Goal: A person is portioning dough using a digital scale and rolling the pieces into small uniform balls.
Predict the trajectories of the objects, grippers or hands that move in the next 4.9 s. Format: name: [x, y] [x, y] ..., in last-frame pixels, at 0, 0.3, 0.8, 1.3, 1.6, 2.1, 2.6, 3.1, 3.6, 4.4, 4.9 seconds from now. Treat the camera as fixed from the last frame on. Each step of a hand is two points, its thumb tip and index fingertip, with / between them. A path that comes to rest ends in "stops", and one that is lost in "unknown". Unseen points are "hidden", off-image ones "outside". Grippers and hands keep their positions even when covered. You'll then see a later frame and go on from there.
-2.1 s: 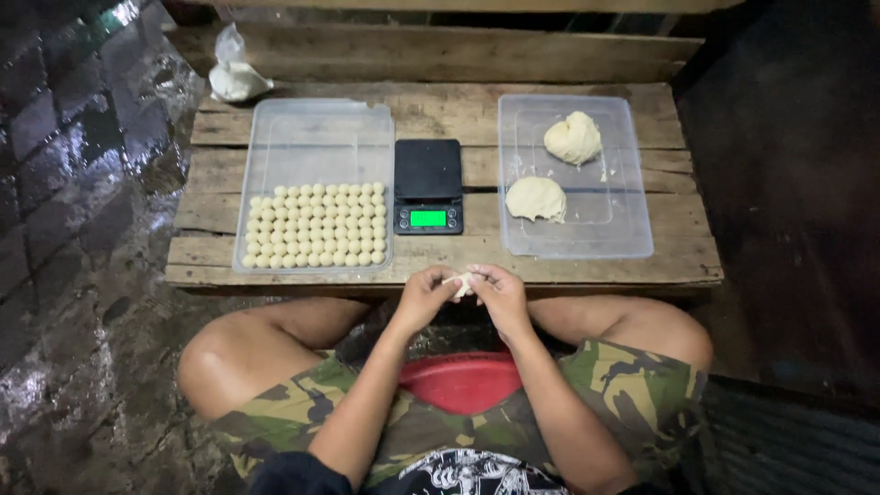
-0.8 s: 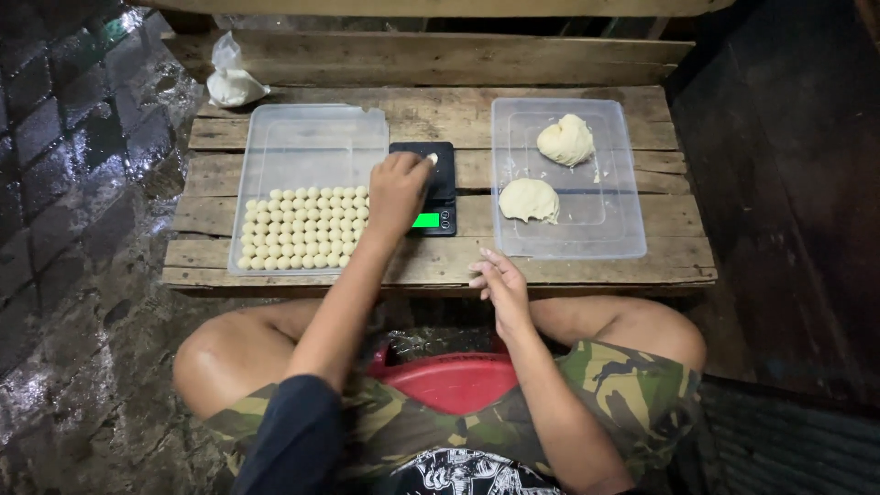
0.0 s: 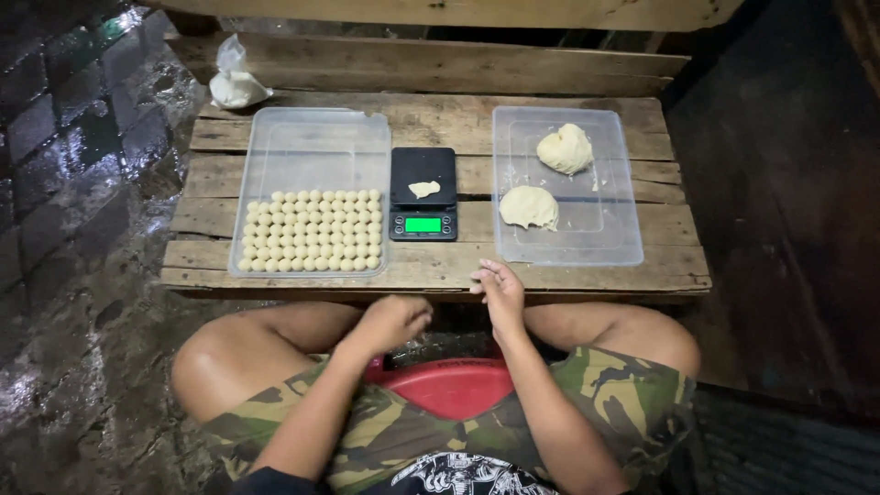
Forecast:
small dough piece (first portion): [425, 188] [425, 188] [425, 188] [420, 188] [415, 189] [438, 297] [431, 307] [406, 286] [412, 284] [416, 182] [415, 184]
left hand: [426, 317]/[425, 316] [429, 331]/[424, 329] [431, 334]/[428, 328] [434, 335]/[433, 326] [435, 319]/[434, 311] [438, 303]/[437, 302] [444, 311]/[439, 312] [419, 283]/[418, 285] [422, 284]/[418, 279] [412, 189]/[406, 169] [372, 253]/[380, 254]
right hand: [483, 273]/[482, 262] [483, 274]/[482, 262] [475, 270]/[479, 257] [434, 196]/[432, 185] [424, 196]/[426, 190] [443, 298]/[440, 275] [444, 312]/[444, 312] [525, 218]/[536, 198] [532, 206]/[558, 190] [505, 276]/[521, 257] [504, 273]/[510, 268]

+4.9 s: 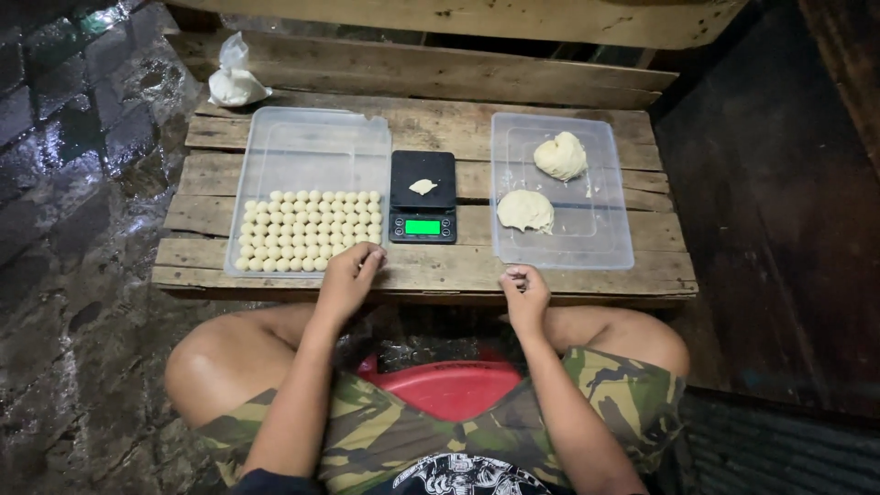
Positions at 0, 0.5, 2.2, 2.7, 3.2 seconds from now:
small dough piece (first portion): [422, 186] [422, 186] [484, 348] hidden hidden
left hand: [379, 253]/[386, 254] [379, 250]/[385, 250] [494, 327]/[502, 306] [470, 325]/[494, 281] [471, 336]/[495, 290]
right hand: [504, 276]/[509, 271] [502, 277]/[507, 272] [507, 333]/[529, 282] [510, 412]/[545, 319] [511, 362]/[547, 286]

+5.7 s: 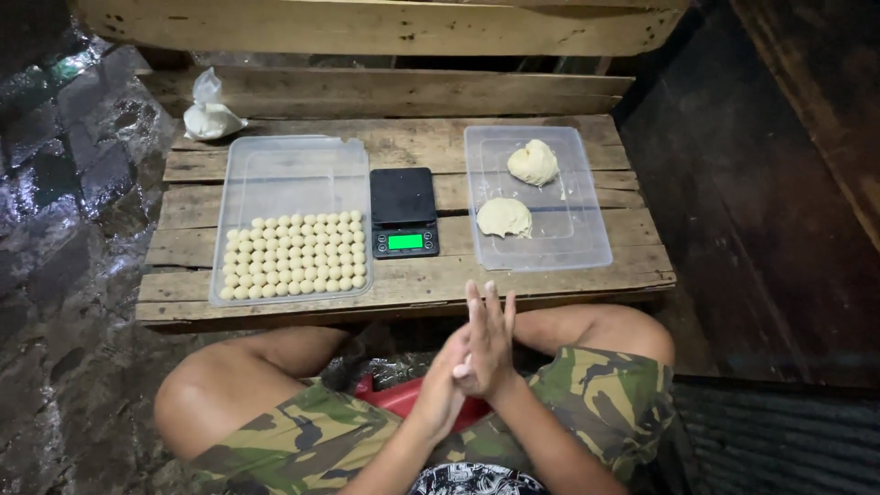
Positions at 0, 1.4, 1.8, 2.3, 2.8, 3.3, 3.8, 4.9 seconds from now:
small dough piece (first portion): hidden [225, 215] [229, 217] [235, 220] stops
left hand: [457, 339]/[477, 320] [237, 217]/[221, 211] [238, 218]/[241, 217] [259, 224]/[241, 203] [498, 290]/[492, 276] [504, 269]/[494, 266] stops
right hand: [454, 381]/[468, 314] [449, 321]/[462, 288] [449, 319]/[457, 289] [447, 319]/[456, 289] [510, 243]/[512, 219] [504, 237]/[504, 231] [500, 242]/[501, 236] [541, 248]/[543, 233]

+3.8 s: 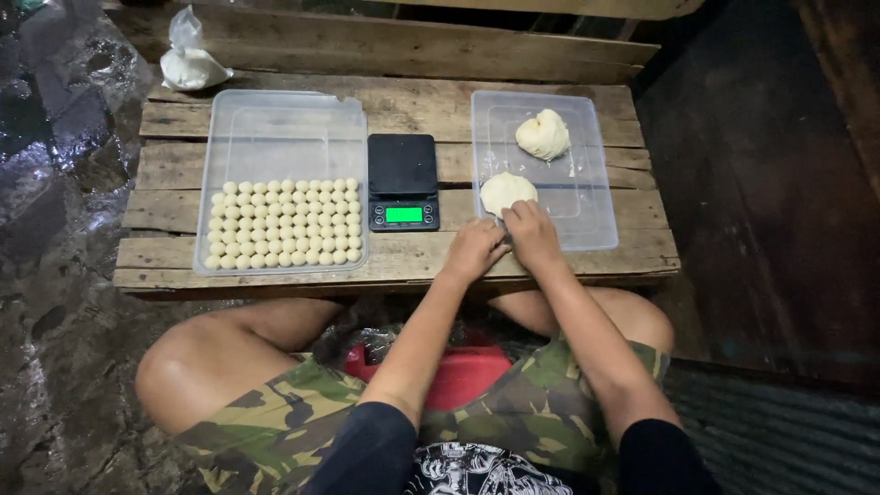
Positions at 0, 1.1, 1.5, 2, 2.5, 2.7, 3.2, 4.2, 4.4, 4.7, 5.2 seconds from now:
small dough piece (second portion): hidden [548, 221] [493, 269] [467, 281] [465, 287] [466, 295] [467, 280] [463, 291] stops
left hand: [507, 247]/[497, 243] [505, 248]/[498, 242] [486, 283]/[487, 278] [464, 280]/[461, 276] [462, 285]/[460, 273] [466, 295]/[459, 271] [464, 281]/[463, 280] [458, 279]/[460, 275] stops
right hand: [505, 219]/[506, 214] [550, 230]/[553, 214] [506, 269]/[512, 251] [474, 282]/[486, 264] [470, 285]/[471, 279] [470, 292]/[468, 289] [476, 284]/[476, 276] [468, 282]/[466, 276] [468, 279]/[466, 278] [462, 281]/[465, 275] [471, 279]/[467, 276]

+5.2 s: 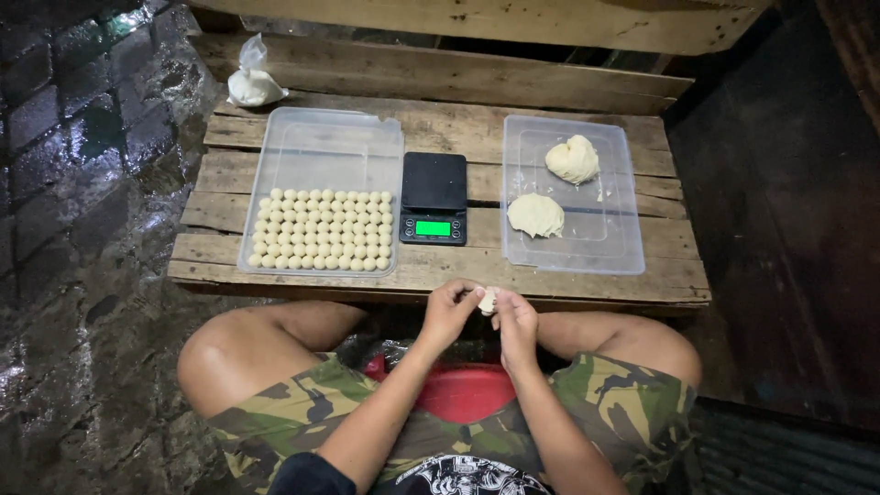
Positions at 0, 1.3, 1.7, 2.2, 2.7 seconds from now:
small dough piece (second portion): [487, 300] [423, 180] [432, 186] stops
left hand: [484, 289]/[485, 288] [424, 185]/[423, 184] [440, 258]/[446, 231] [455, 356]/[454, 354] [590, 449]/[603, 447]
right hand: [497, 294]/[492, 290] [514, 292]/[515, 279] [513, 295]/[513, 282] [494, 299]/[499, 286] [500, 296]/[501, 287]

